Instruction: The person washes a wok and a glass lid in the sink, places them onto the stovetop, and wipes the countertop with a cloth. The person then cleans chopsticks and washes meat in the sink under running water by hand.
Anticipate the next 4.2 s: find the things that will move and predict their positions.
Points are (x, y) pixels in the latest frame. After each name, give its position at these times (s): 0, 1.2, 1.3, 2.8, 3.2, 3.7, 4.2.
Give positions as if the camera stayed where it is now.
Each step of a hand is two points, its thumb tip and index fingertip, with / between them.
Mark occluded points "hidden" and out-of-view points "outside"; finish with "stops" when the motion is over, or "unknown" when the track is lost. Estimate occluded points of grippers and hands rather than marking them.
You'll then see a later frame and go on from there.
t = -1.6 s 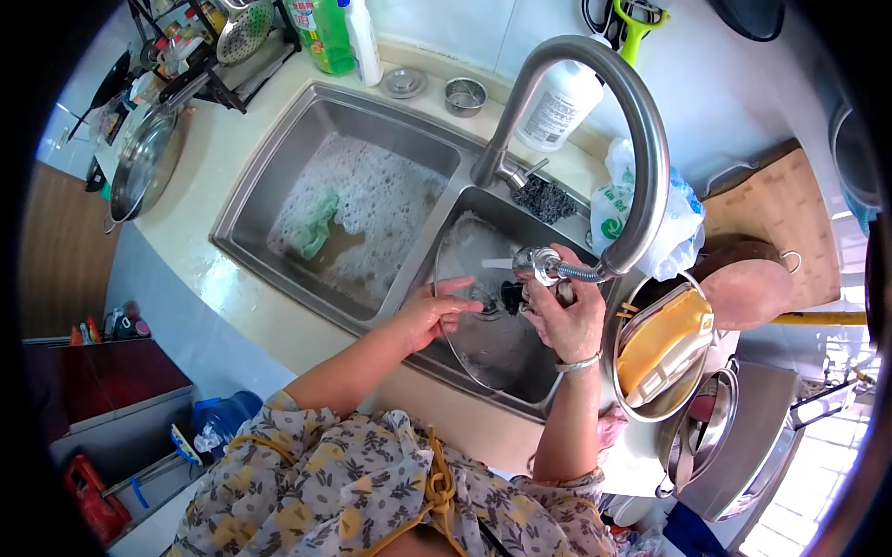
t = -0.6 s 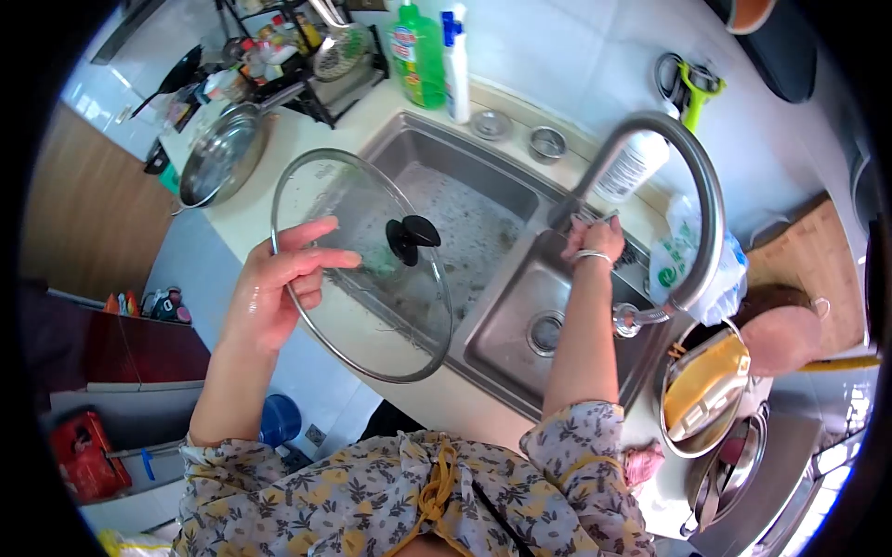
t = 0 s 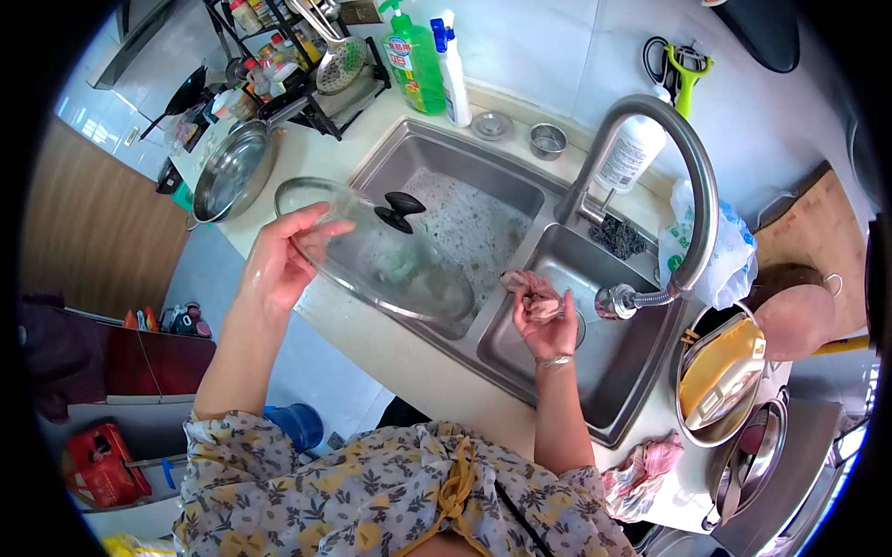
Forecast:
glass lid with black knob: (376, 251) (213, 258) (198, 259) (119, 207) (142, 130) (185, 93) (186, 89)
pink dishcloth: (535, 294) hidden hidden (151, 182) (161, 155) stops

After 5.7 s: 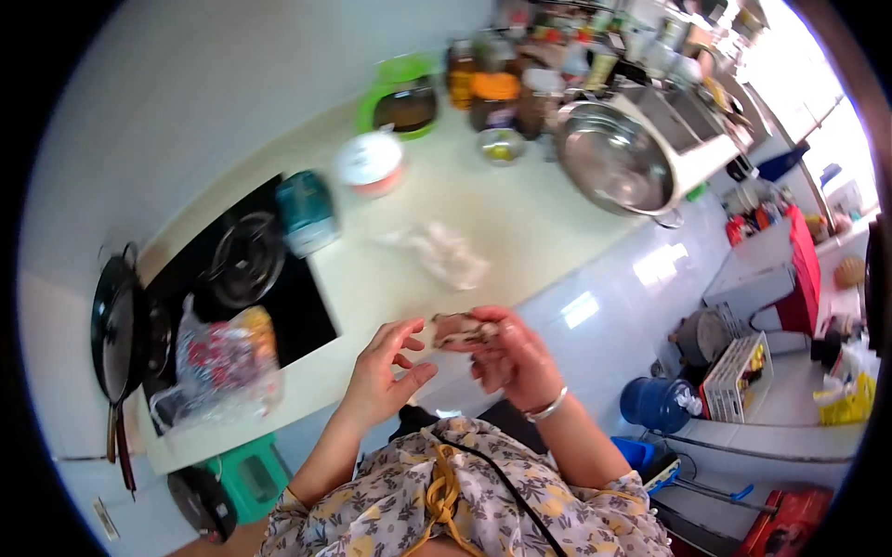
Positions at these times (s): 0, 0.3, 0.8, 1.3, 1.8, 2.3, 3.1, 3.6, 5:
pink dishcloth: (463, 333) (673, 321) (734, 234) (731, 163) (747, 156) (686, 164) (643, 122) (655, 131) (615, 162)
two-handled steel pot: (615, 156) (615, 156) (615, 156) (615, 156) (615, 156) (615, 156) (615, 161) (622, 165) (569, 227)
left hand: (431, 365)/(422, 322) (660, 320)/(657, 302) (738, 222)/(738, 210) (736, 143)/(731, 136) (748, 155)/(743, 151) (695, 192)/(686, 187) (648, 199)/(636, 206) (670, 203)/(657, 205) (617, 287)/(604, 288)
right hand: (508, 322)/(479, 312) (694, 321)/(675, 306) (739, 248)/(734, 242) (737, 181)/(735, 180) (745, 151)/(748, 146) (688, 181)/(682, 165) (651, 129)/(646, 118) (660, 156)/(647, 141) (612, 200)/(594, 175)

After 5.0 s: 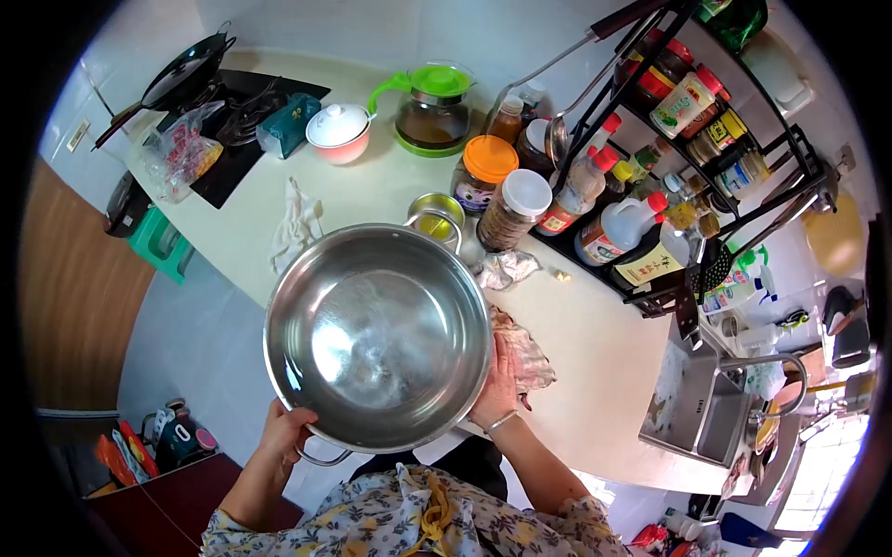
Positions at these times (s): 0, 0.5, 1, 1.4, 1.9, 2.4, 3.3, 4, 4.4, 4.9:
pink dishcloth: (517, 356) (439, 309) (414, 285) (492, 339) (545, 288) (529, 288) (497, 303) (442, 293) (438, 279) (549, 377)
two-handled steel pot: (378, 337) (303, 284) (282, 254) (284, 252) (283, 251) (274, 236) stops
grey-white rag: (506, 269) (506, 269) (506, 269) (506, 269) (506, 269) (506, 269) (457, 299) (389, 286) (381, 279) (490, 400)
white paper towel: (294, 226) hidden hidden hidden hidden hidden (191, 253) (193, 222) (189, 216) (177, 220)
left hand: (313, 412)/(310, 398) (255, 363)/(254, 353) (235, 335)/(240, 319) (233, 330)/(240, 314) (236, 325)/(242, 318) (188, 193)/(194, 189) (196, 245)/(201, 247) (200, 229)/(199, 221) (199, 222)/(196, 213) (164, 222)/(168, 223)
right hand: (458, 377)/(475, 338) (390, 327)/(393, 295) (370, 297)/(373, 272) (479, 363)/(469, 339) (532, 264)/(548, 256) (513, 286)/(529, 269) (486, 310)/(493, 290) (404, 277)/(421, 272) (401, 258)/(422, 243) (519, 388)/(526, 373)

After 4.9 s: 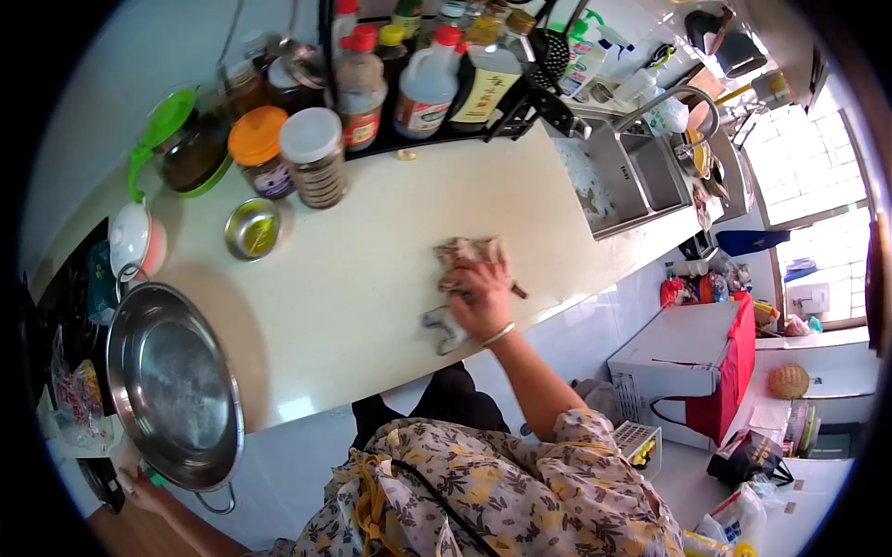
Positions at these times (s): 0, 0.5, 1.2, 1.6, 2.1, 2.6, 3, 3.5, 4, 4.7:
pink dishcloth: (474, 266) (647, 227) (689, 207) (691, 197) (655, 177) (688, 179) (691, 178) (695, 176) (699, 175) (624, 107)
grey-white rag: (445, 327) (628, 257) (675, 215) (677, 205) (654, 189) (675, 179) (673, 180) (651, 171) (680, 165) (598, 71)
white paper towel: (125, 457) (252, 433) (521, 244) (631, 213) (652, 199) (675, 200) (686, 194) (663, 176) (633, 195) (593, 209)
left hand: (123, 468)/(125, 464) (216, 468)/(202, 469) (521, 241)/(486, 245) (633, 207)/(618, 202) (668, 195)/(655, 187) (685, 174)/(675, 169) (694, 171)/(686, 167) (671, 163)/(667, 161) (648, 202)/(634, 200) (631, 22)/(630, 15)
right hand: (457, 296)/(452, 280) (640, 237)/(639, 226) (686, 204)/(688, 202) (683, 192)/(683, 191) (660, 169)/(657, 169) (691, 164)/(686, 163) (668, 167)/(664, 170) (660, 164)/(656, 164) (689, 151)/(684, 150) (624, 61)/(613, 53)

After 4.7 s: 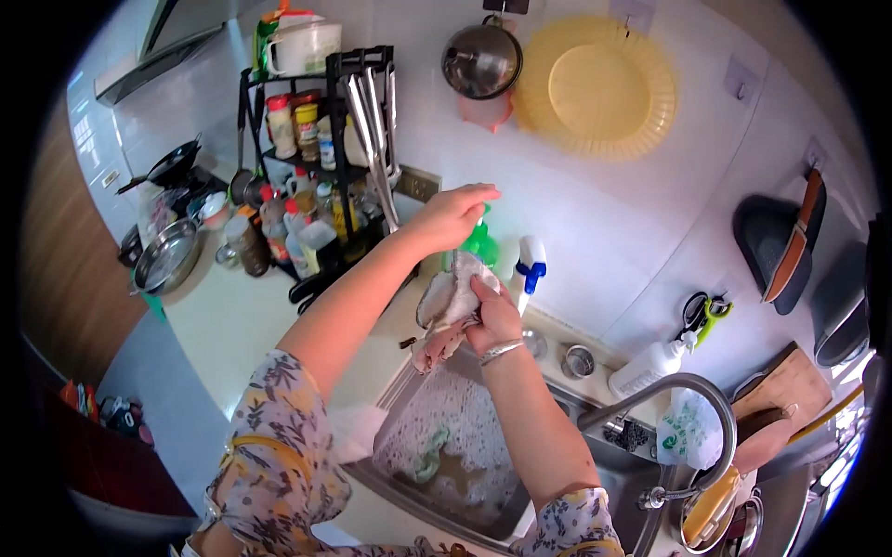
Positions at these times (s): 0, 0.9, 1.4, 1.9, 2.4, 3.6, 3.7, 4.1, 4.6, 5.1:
pink dishcloth: (438, 345) (455, 317) (559, 478) (600, 498) hidden (590, 531) (581, 533) (604, 506) (587, 505) (574, 485)
grey-white rag: (453, 291) (465, 277) (531, 503) (592, 512) (583, 503) (591, 509) (587, 508) (587, 533) (579, 521) (589, 491)
left hand: (480, 205)/(494, 195) (402, 260)/(407, 260) (540, 449)/(562, 454) (594, 472)/(596, 483) (587, 480)/(592, 487) (584, 477)/(584, 483) (569, 470)/(574, 475) (601, 481)/(610, 488) (580, 485)/(583, 494) (564, 466)/(571, 471)
right hand: (476, 277)/(477, 267) (495, 270)/(493, 260) (539, 521)/(546, 500) (606, 511)/(606, 502) (598, 488)/(594, 494) (606, 502)/(601, 496) (605, 512)/(606, 503) (591, 539)/(592, 534) (600, 517)/(598, 515) (632, 412)/(638, 408)

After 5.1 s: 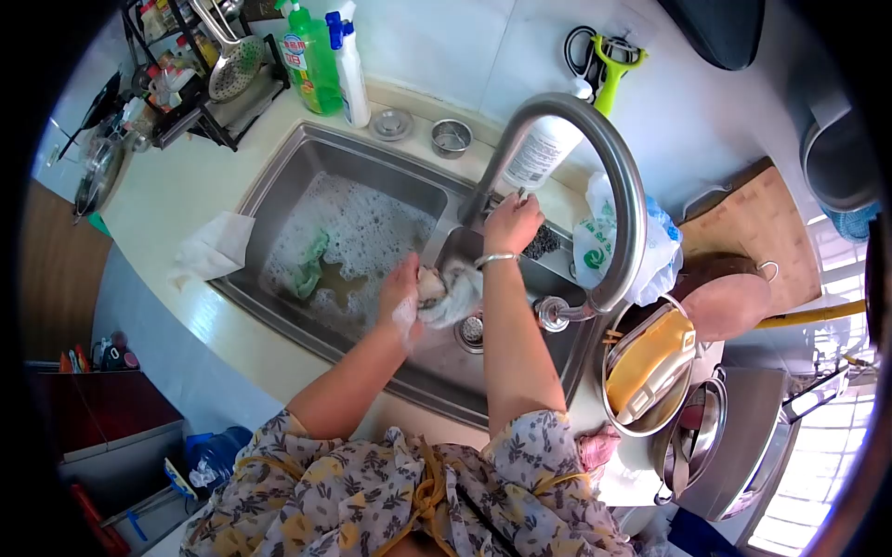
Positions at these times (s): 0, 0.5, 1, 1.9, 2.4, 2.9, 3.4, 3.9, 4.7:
pink dishcloth: (428, 285) (450, 299) hidden hidden hidden (500, 315) (473, 307) hidden hidden
grey-white rag: (454, 298) (459, 326) hidden hidden (500, 330) (504, 290) (504, 290) (482, 306) (498, 313)
left hand: (410, 255)/(423, 265) (439, 272)/(448, 282) (496, 296)/(506, 309) (496, 296)/(516, 307) (490, 309)/(501, 315) (508, 311)/(514, 312) (448, 301)/(449, 302) (475, 291)/(494, 300) (494, 314)/(508, 329)
right hand: (515, 195)/(530, 194) (499, 246)/(496, 237) (522, 311)/(528, 299) (496, 308)/(496, 300) (521, 282)/(529, 279) (492, 330)/(491, 327) (494, 301)/(501, 294) (481, 331)/(492, 317) (494, 311)/(508, 307)

